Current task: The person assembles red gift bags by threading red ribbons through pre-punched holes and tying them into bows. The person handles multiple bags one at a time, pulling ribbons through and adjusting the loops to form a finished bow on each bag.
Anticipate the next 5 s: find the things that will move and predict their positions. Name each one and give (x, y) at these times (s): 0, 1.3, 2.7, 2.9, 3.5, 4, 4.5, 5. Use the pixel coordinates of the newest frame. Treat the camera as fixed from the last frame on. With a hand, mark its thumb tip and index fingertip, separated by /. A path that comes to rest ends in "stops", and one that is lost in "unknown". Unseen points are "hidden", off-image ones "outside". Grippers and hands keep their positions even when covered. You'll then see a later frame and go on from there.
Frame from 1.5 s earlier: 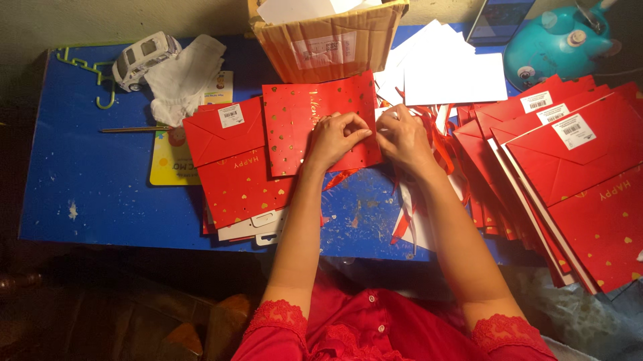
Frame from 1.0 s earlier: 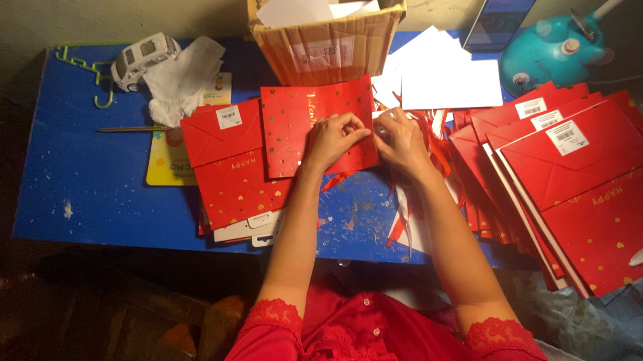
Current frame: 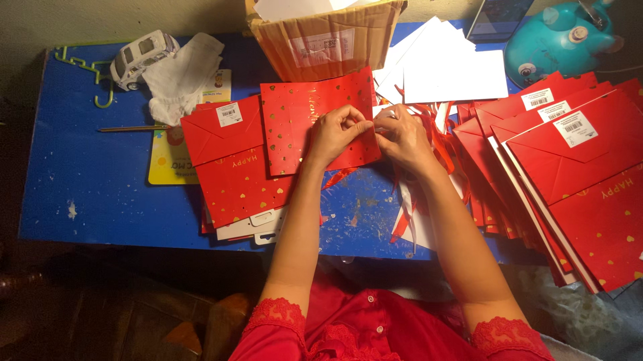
red gift bag with gold hearts: (320, 122) (322, 122) (327, 121) (326, 119) (323, 119) (351, 125) (341, 126) (332, 135)
red ribbon handle: (338, 178) (338, 178) (338, 178) (338, 178) hidden hidden hidden (379, 140)
left hand: (370, 124)/(360, 125) (367, 129)/(361, 127) (380, 129)/(368, 112) (372, 118)/(364, 102) (347, 90)/(350, 81) (332, 135)/(330, 133) (385, 108)/(379, 109) (386, 117)/(373, 116)
right hand: (376, 136)/(375, 128) (384, 128)/(379, 121) (438, 99)/(436, 91) (445, 129)/(456, 102) (359, 112)/(367, 105) (404, 138)/(392, 125) (406, 95)/(397, 88) (391, 117)/(390, 100)

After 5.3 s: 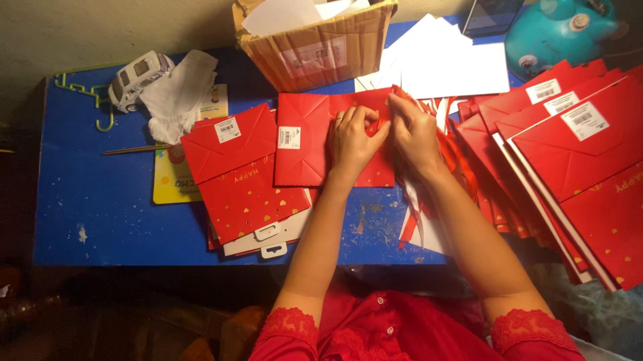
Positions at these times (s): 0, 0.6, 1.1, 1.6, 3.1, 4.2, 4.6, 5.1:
red ribbon handle: (374, 128) (382, 140) (378, 138) (376, 137) (364, 134) stops
left hand: (385, 123)/(374, 120) (380, 122)/(371, 124) (376, 124)/(370, 125) (376, 125)/(372, 126) (363, 111)/(361, 109) (367, 113)/(363, 114) (373, 113)/(364, 106) (372, 109)/(366, 111)
right hand: (397, 112)/(393, 94) (388, 121)/(381, 111) (380, 123)/(378, 114) (382, 123)/(375, 107) (374, 122)/(381, 121) (379, 113)/(376, 111) stops

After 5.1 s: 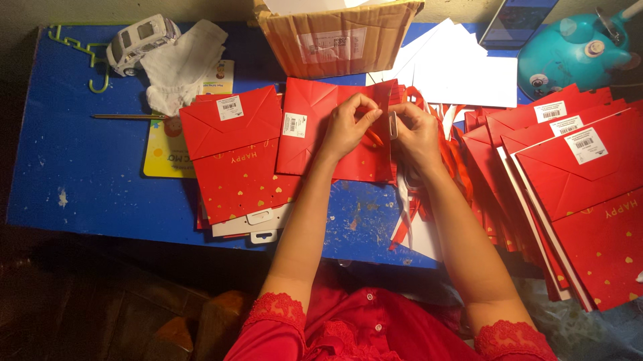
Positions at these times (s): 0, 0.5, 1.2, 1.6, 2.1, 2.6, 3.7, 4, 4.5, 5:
red ribbon handle: (372, 132) (374, 125) (374, 125) (374, 119) (372, 117) (371, 110) (308, 96) (307, 95) (310, 95) (315, 96)
left hand: (379, 110)/(372, 112) (384, 115)/(384, 104) (387, 108)/(383, 107) (386, 110)/(381, 104) (388, 110)/(380, 102) (384, 105)/(380, 102) (382, 121)/(370, 110) (377, 116)/(366, 108) (373, 131)/(370, 127) (374, 130)/(371, 127)
right hand: (389, 115)/(386, 113) (396, 115)/(393, 111) (396, 112)/(394, 111) (395, 114)/(395, 112) (395, 115)/(395, 111) (392, 117)/(392, 110) (396, 112)/(393, 102) (380, 126)/(380, 116) (384, 128)/(385, 123) (392, 123)/(393, 116)

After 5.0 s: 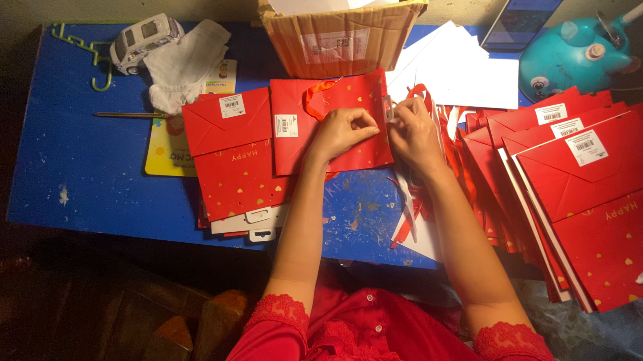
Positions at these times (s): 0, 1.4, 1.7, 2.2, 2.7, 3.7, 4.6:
red ribbon handle: (316, 97) (329, 101) (331, 101) (332, 102) (374, 128) hidden (342, 95)
left hand: (375, 131)/(372, 129) (378, 134)/(374, 130) (378, 133)/(375, 130) (378, 132)/(374, 130) (377, 131)/(372, 127) (376, 115)/(371, 122) (386, 142)/(373, 130)
right hand: (393, 124)/(394, 118) (391, 125)/(395, 120) (391, 134)/(392, 122) (394, 123)/(396, 121) (391, 131)/(390, 123) (384, 131)/(386, 122) (380, 137)/(387, 130)

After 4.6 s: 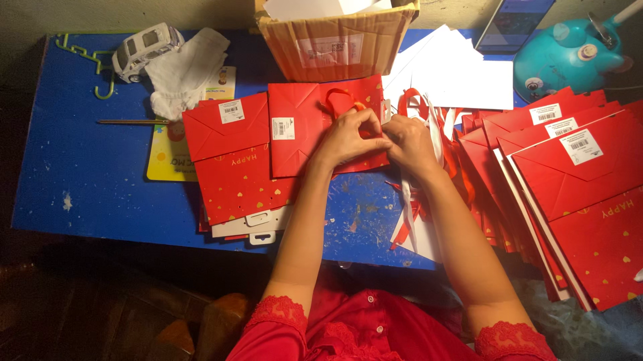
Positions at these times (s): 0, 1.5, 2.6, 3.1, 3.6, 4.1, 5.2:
left hand: (384, 145)/(371, 133) (372, 136)/(367, 134) stops
right hand: (379, 140)/(385, 133) (393, 122)/(395, 120) (383, 146)/(384, 133) (388, 132)/(389, 128) (387, 131)/(393, 126) (381, 136)/(385, 126) (386, 132)/(391, 126)

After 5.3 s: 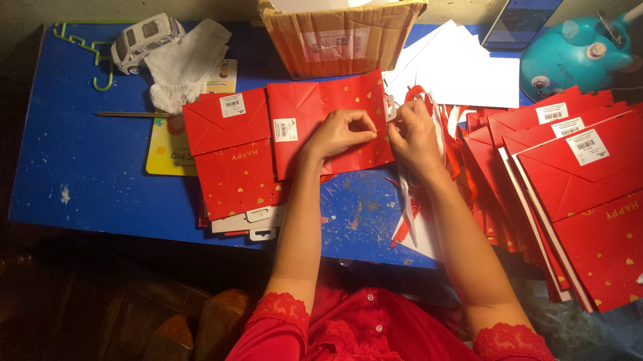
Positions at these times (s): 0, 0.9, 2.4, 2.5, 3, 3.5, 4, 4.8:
right hand: (392, 124)/(398, 121) (392, 123)/(399, 122) (401, 123)/(402, 116) (397, 128)/(395, 115) (391, 130)/(394, 122) (387, 135)/(386, 126) (390, 135)/(390, 119) (392, 130)/(392, 120)

